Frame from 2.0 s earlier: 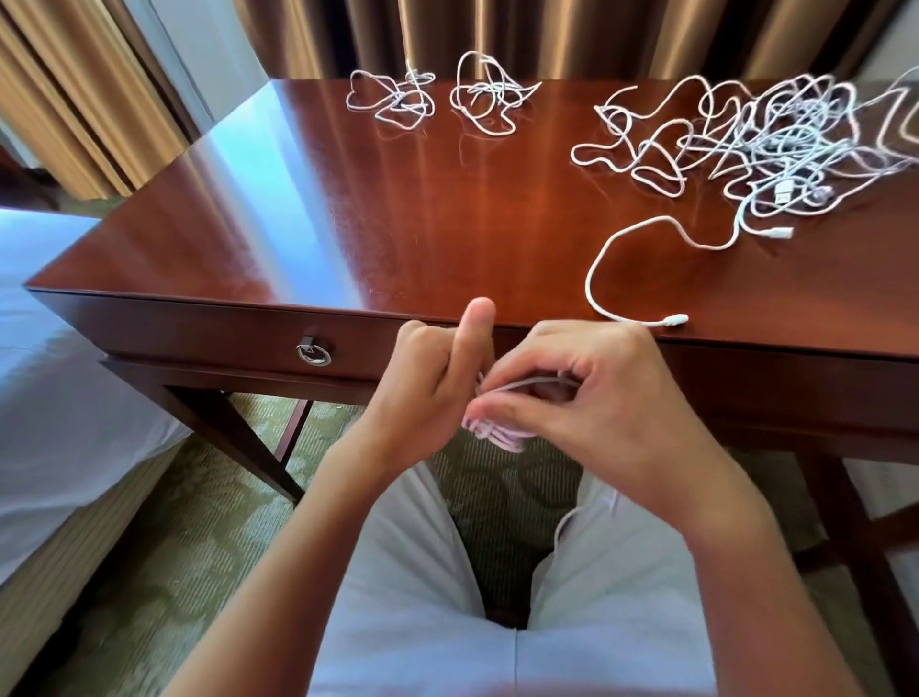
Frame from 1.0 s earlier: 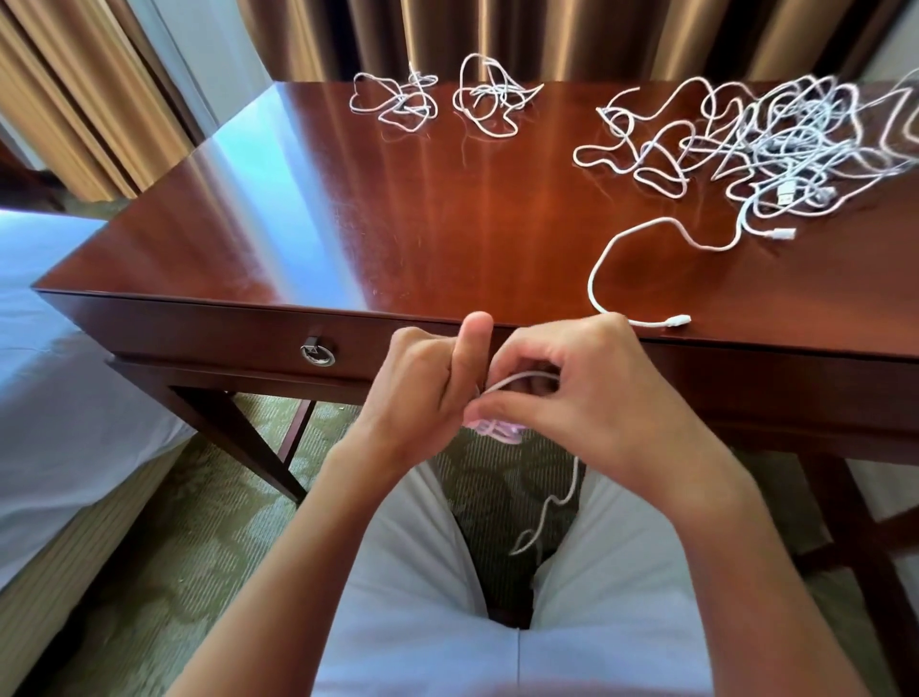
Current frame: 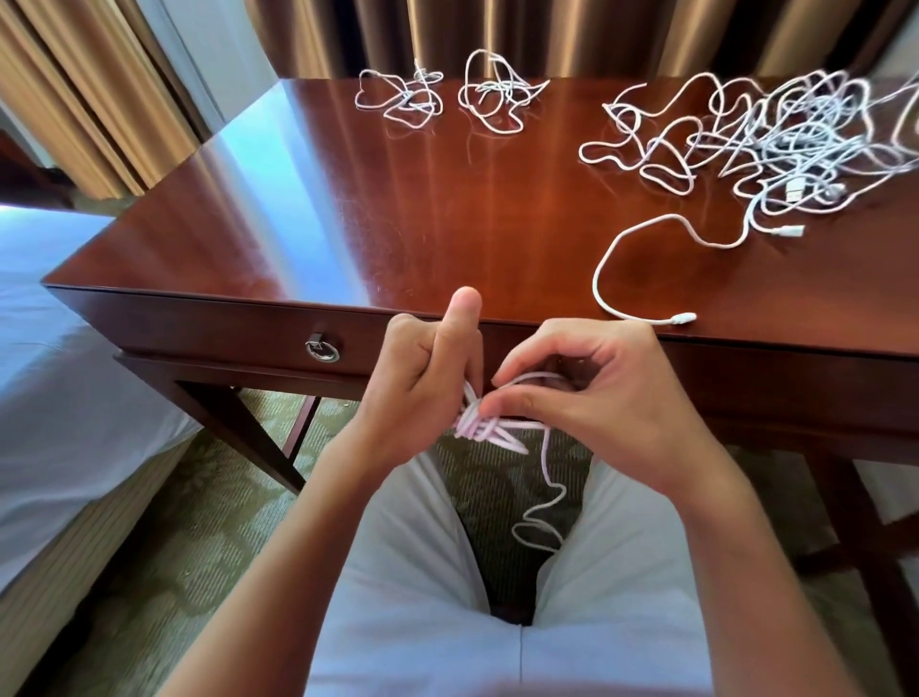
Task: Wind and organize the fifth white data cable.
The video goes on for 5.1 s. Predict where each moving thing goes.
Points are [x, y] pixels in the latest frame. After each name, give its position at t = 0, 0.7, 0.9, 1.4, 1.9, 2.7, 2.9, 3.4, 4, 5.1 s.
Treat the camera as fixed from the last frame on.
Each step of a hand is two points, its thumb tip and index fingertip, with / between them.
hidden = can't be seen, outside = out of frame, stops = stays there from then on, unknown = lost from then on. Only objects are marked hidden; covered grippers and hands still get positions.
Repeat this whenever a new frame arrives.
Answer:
white data cable: [481, 424] [464, 375] [487, 400] [467, 356] [495, 413] [474, 386] [494, 403] [474, 371] [491, 405] [517, 394]
left hand: [463, 292]/[473, 403] [435, 269]/[425, 358] [450, 275]/[468, 374] [408, 242]/[422, 344] [442, 277]/[486, 383] [455, 281]/[427, 359] [466, 293]/[459, 378] [404, 252]/[448, 346] [465, 293]/[470, 372] [490, 371]/[495, 380]
right hand: [481, 411]/[497, 385] [485, 374]/[487, 381] [511, 334]/[512, 334] [454, 417]/[464, 437] [508, 350]/[490, 361] [491, 370]/[479, 385] [495, 348]/[491, 360] [457, 386]/[460, 438] [502, 353]/[488, 382] [492, 374]/[496, 401]

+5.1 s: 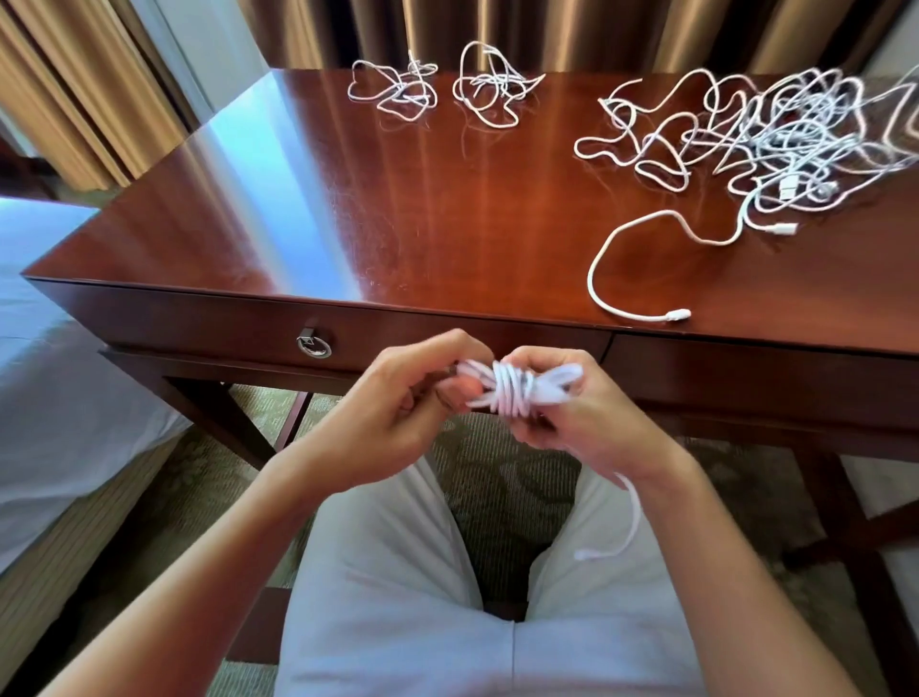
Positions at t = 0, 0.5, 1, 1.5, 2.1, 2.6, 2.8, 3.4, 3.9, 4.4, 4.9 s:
white data cable: [513, 389] [486, 391] [478, 347] [503, 412] [447, 322] [471, 343] [480, 350] [510, 394] [521, 418] [548, 367] [849, 273]
left hand: [485, 366]/[491, 376] [419, 390]/[468, 379] [451, 341]/[457, 353] [451, 384]/[479, 396] [428, 333]/[435, 367] [458, 354]/[461, 359] [463, 361]/[457, 382] [499, 409]/[475, 425] [492, 437]/[485, 441] [517, 377]/[498, 384] [786, 260]/[783, 246]
right hand: [487, 370]/[491, 397] [496, 362]/[507, 382] [468, 388]/[464, 416] [505, 344]/[502, 371] [499, 383]/[496, 378] [517, 348]/[520, 345] [522, 346]/[507, 337] [547, 342]/[527, 341] [552, 335]/[544, 342] [695, 304]/[601, 283] [882, 268]/[862, 237]

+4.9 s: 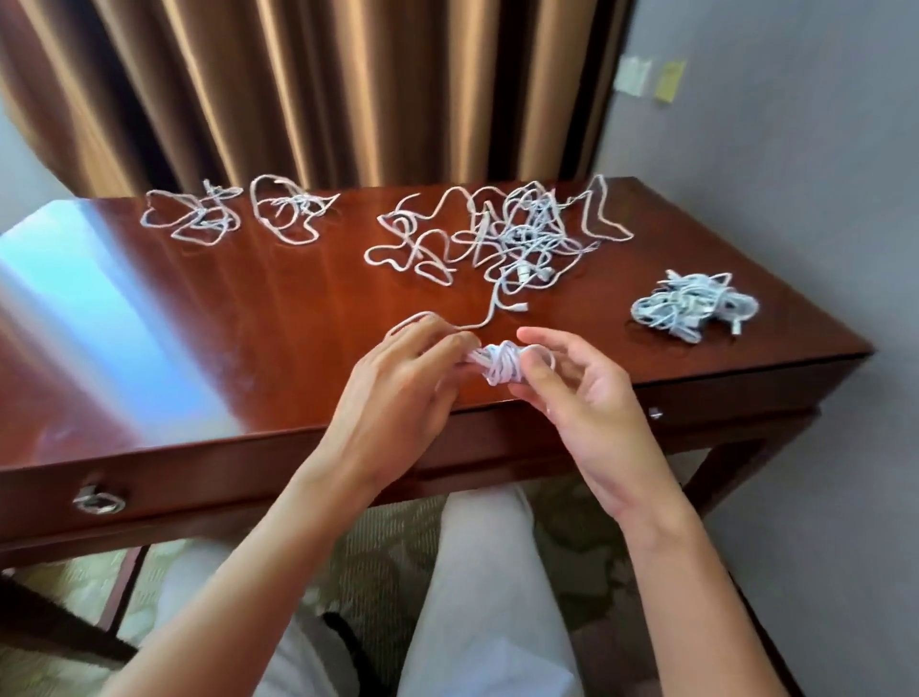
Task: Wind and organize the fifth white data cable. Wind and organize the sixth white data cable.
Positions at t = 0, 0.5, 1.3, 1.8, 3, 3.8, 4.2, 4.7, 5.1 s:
white data cable: [503, 362] [627, 326] [636, 324] [640, 333] stops
white data cable: [290, 210] [290, 210] [290, 210] [290, 210] [271, 231] [233, 346] [223, 337] [240, 378] [292, 368]
left hand: [469, 358]/[472, 344] [601, 331]/[602, 317] [553, 312]/[556, 299] [362, 303]/[367, 307] [257, 234]/[262, 244] [121, 177]/[121, 230] [121, 174]/[136, 182] [196, 235]/[248, 270] [276, 323]/[287, 324]
right hand: [524, 354]/[515, 332] [627, 326]/[634, 308] [615, 310]/[614, 298] [397, 292]/[401, 292] [262, 225]/[293, 248] [305, 166]/[311, 190] [251, 233]/[262, 188] [236, 206]/[210, 235] [274, 167]/[244, 160]

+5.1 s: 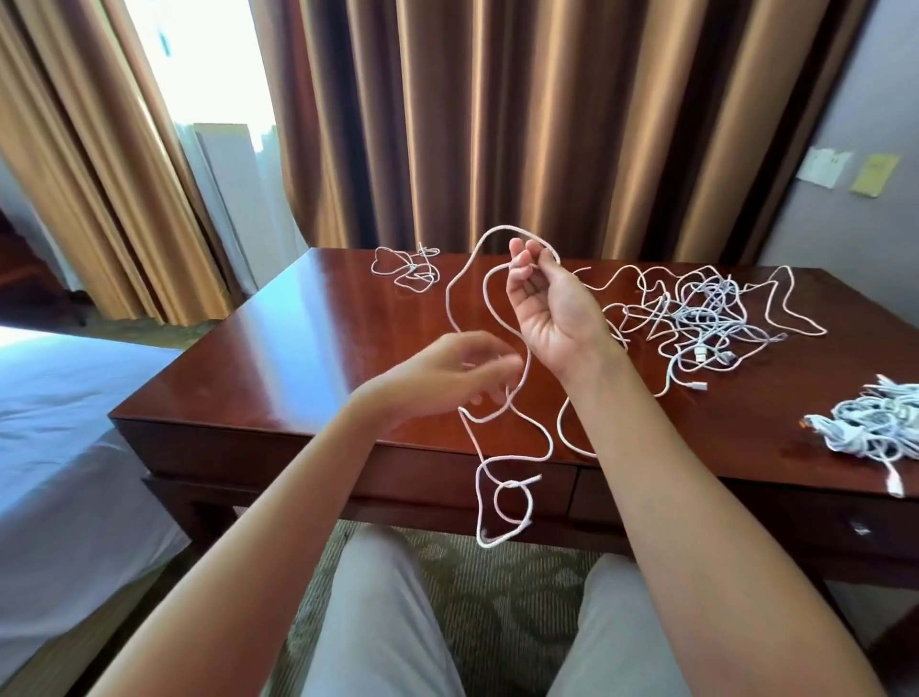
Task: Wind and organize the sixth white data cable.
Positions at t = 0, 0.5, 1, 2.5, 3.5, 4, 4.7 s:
white data cable: [495, 402] [488, 425] [469, 418] [477, 358] [492, 357] [487, 409] [494, 381]
left hand: [520, 366]/[520, 368] [447, 304]/[462, 325] [462, 327]/[486, 353] [480, 370]/[490, 389] [494, 365]/[499, 369] [501, 406]/[507, 367] [477, 392]/[484, 378]
right hand: [535, 251]/[521, 246] [485, 322]/[486, 327] [470, 350]/[459, 379] [489, 360]/[458, 372] [514, 360]/[490, 357] [492, 380]/[495, 458] [518, 367]/[486, 352]

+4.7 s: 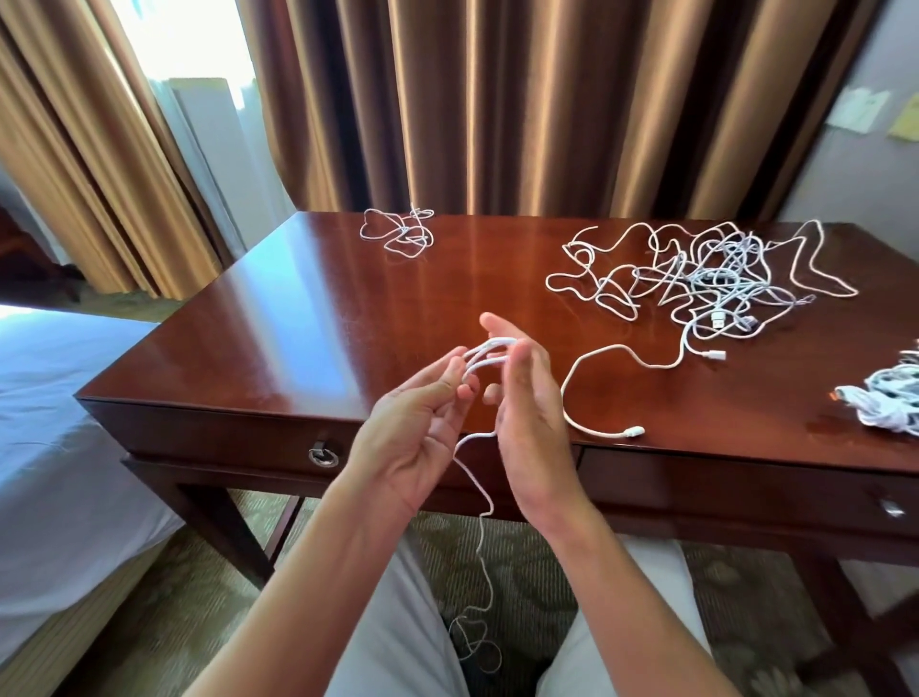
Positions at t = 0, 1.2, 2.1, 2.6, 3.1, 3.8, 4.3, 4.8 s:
white data cable: [485, 355] [480, 368] [486, 427] [490, 440] [481, 434] [484, 415] [505, 416] [468, 451]
left hand: [466, 368]/[475, 351] [445, 357]/[472, 359] [487, 396]/[499, 388] [488, 401]/[472, 424] [502, 399]/[489, 422] [464, 376]/[486, 416] [413, 367]/[432, 381] [489, 373]/[432, 419]
right hand: [510, 339]/[476, 322] [452, 389]/[465, 363] [443, 427]/[464, 450] [438, 479]/[460, 469] [441, 477]/[459, 474] [424, 411]/[464, 399] [467, 384]/[444, 422] [429, 470]/[449, 493]

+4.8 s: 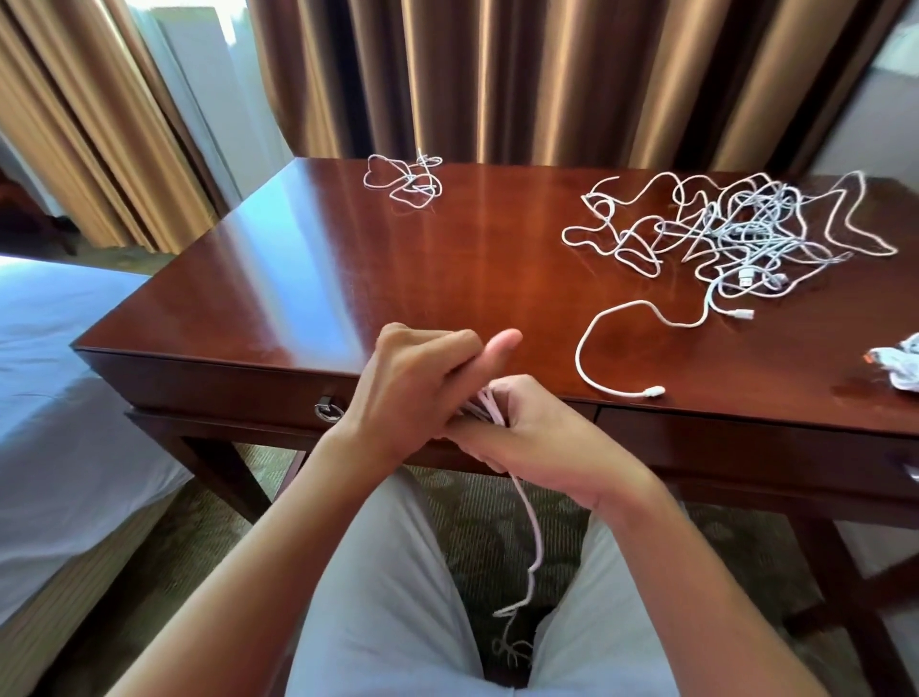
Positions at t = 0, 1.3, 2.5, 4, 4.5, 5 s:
white data cable: [485, 407] [478, 376] [466, 385] [514, 520] [489, 387] [502, 395]
left hand: [510, 323]/[448, 372] [482, 369]/[486, 370] [432, 279]/[409, 359] [533, 348]/[489, 381] [432, 305]/[440, 372] [500, 386]/[505, 410]
right hand: [443, 426]/[465, 450] [442, 355]/[438, 352] [434, 416]/[450, 430] [454, 442]/[465, 451] [462, 396]/[527, 420] [468, 371]/[448, 367]

